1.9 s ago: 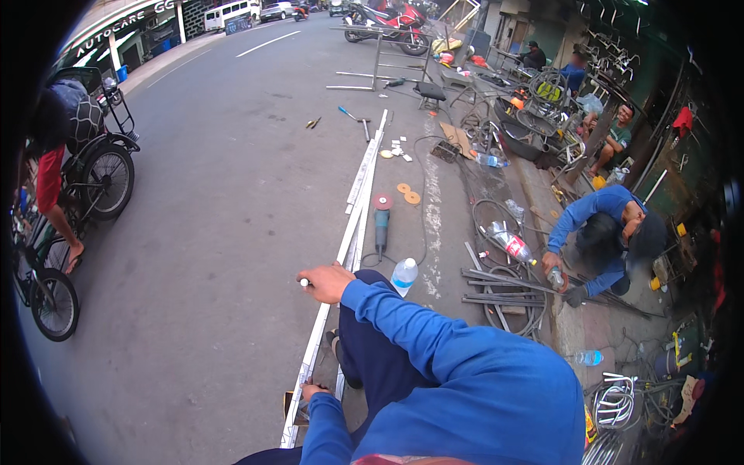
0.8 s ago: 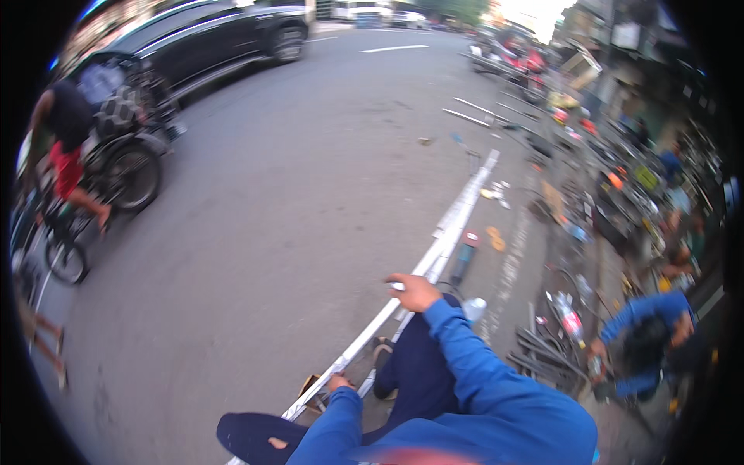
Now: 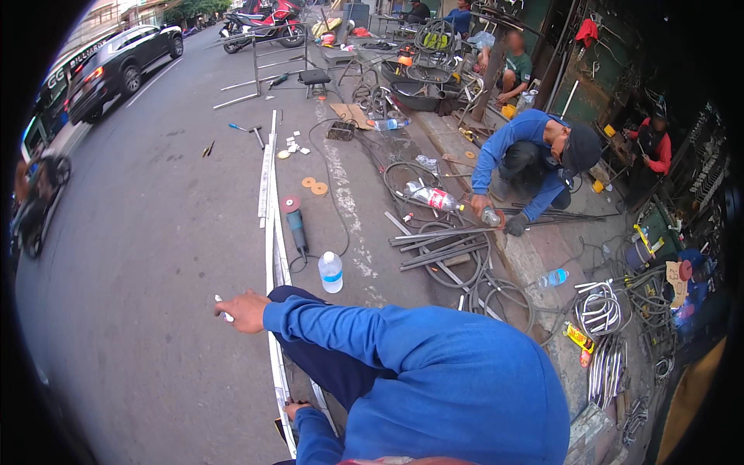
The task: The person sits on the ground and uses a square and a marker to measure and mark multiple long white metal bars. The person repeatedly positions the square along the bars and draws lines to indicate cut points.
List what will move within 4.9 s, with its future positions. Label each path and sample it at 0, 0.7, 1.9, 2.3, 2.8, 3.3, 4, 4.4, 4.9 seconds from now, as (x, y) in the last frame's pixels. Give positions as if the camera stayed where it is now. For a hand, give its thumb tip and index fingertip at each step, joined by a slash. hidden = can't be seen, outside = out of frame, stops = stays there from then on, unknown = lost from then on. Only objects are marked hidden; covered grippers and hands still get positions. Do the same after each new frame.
white marker pen: (223, 309) (217, 331) (228, 335) (236, 342) (260, 413) (294, 426) stops
left hand: (280, 406)/(287, 397) (281, 406)/(289, 399) (289, 404)/(297, 395) (289, 404)/(295, 394) (286, 402)/(290, 391) (294, 409)/(305, 411) (311, 420)/(314, 428) (302, 415)/(306, 419) (299, 416)/(306, 418)
right hand: (232, 320)/(222, 313) (237, 342)/(220, 338) (234, 342)/(225, 337) (238, 348)/(230, 344) (268, 420)/(256, 417) (297, 431)/(284, 427) (306, 431)/(294, 424) stops

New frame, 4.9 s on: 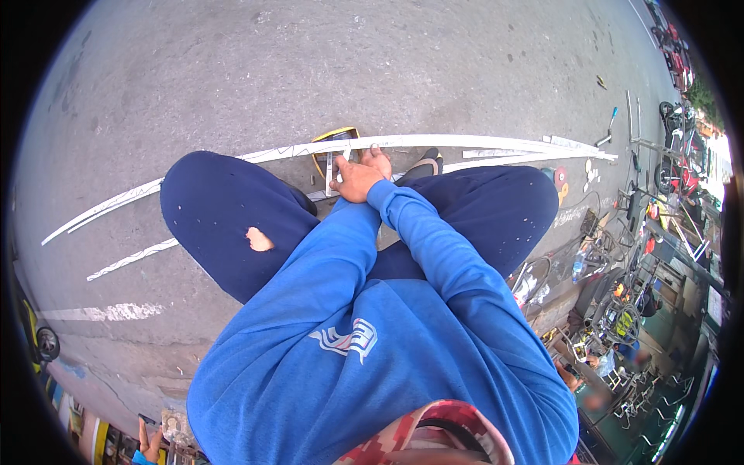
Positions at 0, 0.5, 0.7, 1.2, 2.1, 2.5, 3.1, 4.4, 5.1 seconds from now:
white marker pen: (343, 166) (345, 164) (343, 164) (381, 129) (379, 130) (389, 126) (407, 119) (415, 134) (401, 121)
left hand: (357, 166)/(348, 169) (362, 160)/(354, 166) (372, 150)/(366, 157) (378, 144)/(382, 147) (378, 144)/(381, 147) (379, 147)/(379, 148) (381, 150)/(384, 150) (373, 142)/(376, 145) (372, 143)/(379, 148)
right hand: (346, 181)/(354, 166) (333, 180)/(346, 165) (335, 171)/(342, 158) (378, 128)/(379, 137) (374, 129)/(381, 138) (383, 124)/(389, 137) (401, 116)/(408, 127) (413, 129)/(412, 136) (394, 126)/(406, 126)

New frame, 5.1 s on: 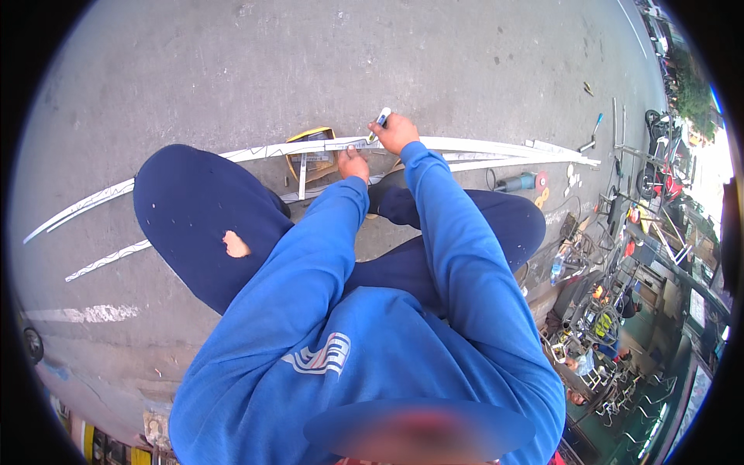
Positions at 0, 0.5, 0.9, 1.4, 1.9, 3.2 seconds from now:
white marker pen: (379, 122) (406, 116) (513, 128) (487, 118) (428, 103) (469, 94)
small metal square: (348, 145) (349, 151) (347, 141) (373, 98) (377, 104) (419, 93)
left hand: (348, 144)/(355, 150) (350, 147)/(357, 150) (341, 142)/(342, 143) (375, 101)/(374, 105) (374, 117)/(374, 119) (109, 232)/(116, 207)
right hand: (371, 127)/(384, 128) (398, 120)/(405, 115) (503, 129)/(504, 116) (472, 121)/(478, 105) (410, 138)/(409, 107) (457, 117)/(450, 90)

